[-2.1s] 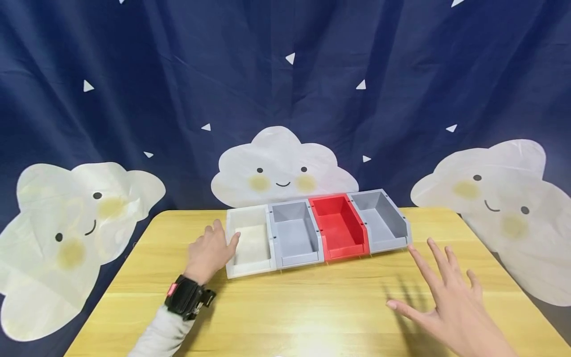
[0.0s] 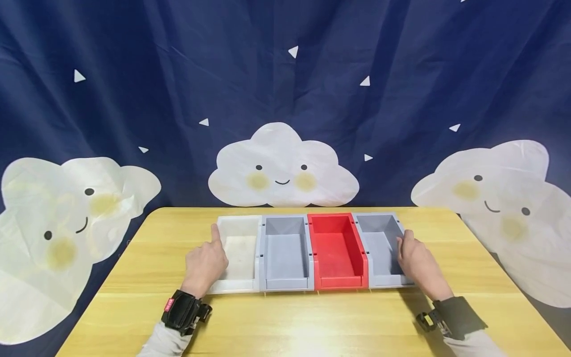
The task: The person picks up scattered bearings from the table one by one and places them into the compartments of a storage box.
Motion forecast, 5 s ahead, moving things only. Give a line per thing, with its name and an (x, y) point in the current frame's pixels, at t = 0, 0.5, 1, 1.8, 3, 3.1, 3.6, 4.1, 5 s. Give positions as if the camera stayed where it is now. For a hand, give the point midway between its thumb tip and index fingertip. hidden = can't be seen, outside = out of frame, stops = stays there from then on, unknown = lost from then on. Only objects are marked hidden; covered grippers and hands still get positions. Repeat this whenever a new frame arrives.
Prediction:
four-compartment storage box: (311, 252) (308, 263) (306, 276) (305, 286) stops
black and silver ring bearing: hidden hidden outside outside hidden hidden hidden (366, 356) (396, 289)
left hand: (214, 238) (207, 245) (203, 254) (199, 264) (197, 276) stops
right hand: (405, 243) (407, 253) (412, 267) (412, 273) outside outside outside outside (385, 292)

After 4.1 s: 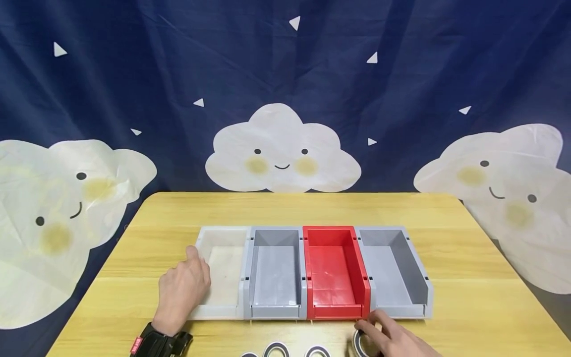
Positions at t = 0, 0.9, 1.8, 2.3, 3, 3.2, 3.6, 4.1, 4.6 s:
black and silver ring bearing: (364, 343) (396, 278) (381, 263) stops
right hand: (356, 353) (385, 282) (375, 265) (375, 266) (376, 270) (379, 271) (365, 260) outside outside

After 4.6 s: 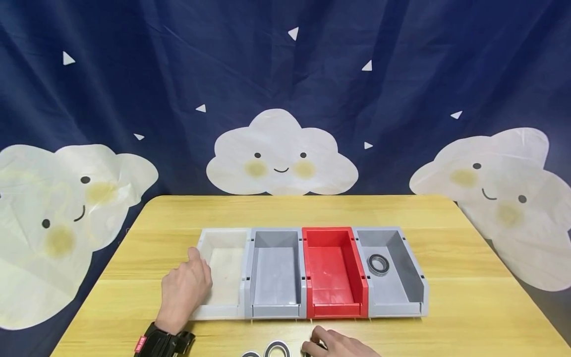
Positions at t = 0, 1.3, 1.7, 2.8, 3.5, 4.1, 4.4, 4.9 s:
black and silver ring bearing: (315, 352) (316, 349) (329, 329) (339, 275) (332, 256) (326, 255) (323, 256) (322, 260)
right hand: outside outside (317, 339) (332, 280) (325, 260) (320, 258) (317, 260) (318, 263)

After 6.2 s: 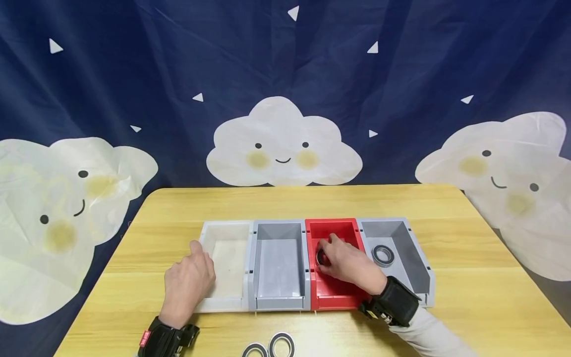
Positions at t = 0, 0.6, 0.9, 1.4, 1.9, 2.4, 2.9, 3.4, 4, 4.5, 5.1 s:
black and silver ring bearing: (281, 346) (281, 346) (281, 346) (281, 346) (281, 346) (281, 346) (281, 346) (286, 343) (286, 344) (286, 345) (285, 335)
left hand: (199, 259) (199, 260) (199, 260) (199, 260) (198, 260) (232, 273) (295, 355) outside stops
right hand: (322, 265) (341, 235) (387, 222) (413, 250) (414, 250) (414, 250) (414, 250) (414, 253) stops

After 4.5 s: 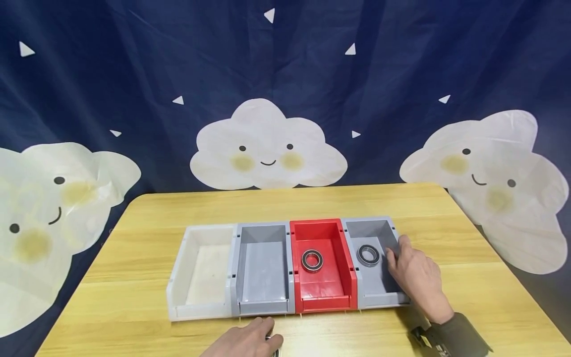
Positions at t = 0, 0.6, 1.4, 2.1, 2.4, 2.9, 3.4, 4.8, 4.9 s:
black and silver ring bearing: (270, 349) (269, 339) (267, 324) (263, 283) (264, 273) (269, 260) (272, 256) (276, 255) (277, 255)
left hand: outside outside (267, 331) (261, 291) (263, 281) (271, 266) (272, 263) stops

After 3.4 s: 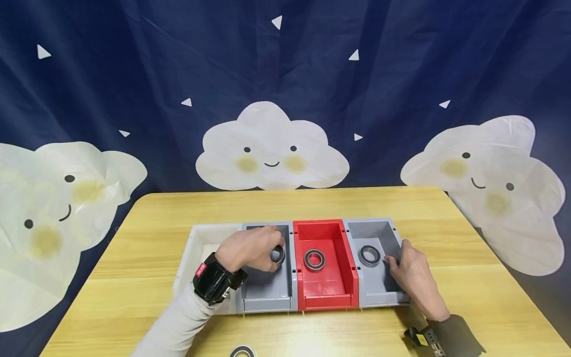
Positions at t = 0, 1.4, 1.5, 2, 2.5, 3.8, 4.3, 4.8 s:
left hand: (276, 262) (277, 261) (278, 261) (277, 264) (270, 270) outside outside outside

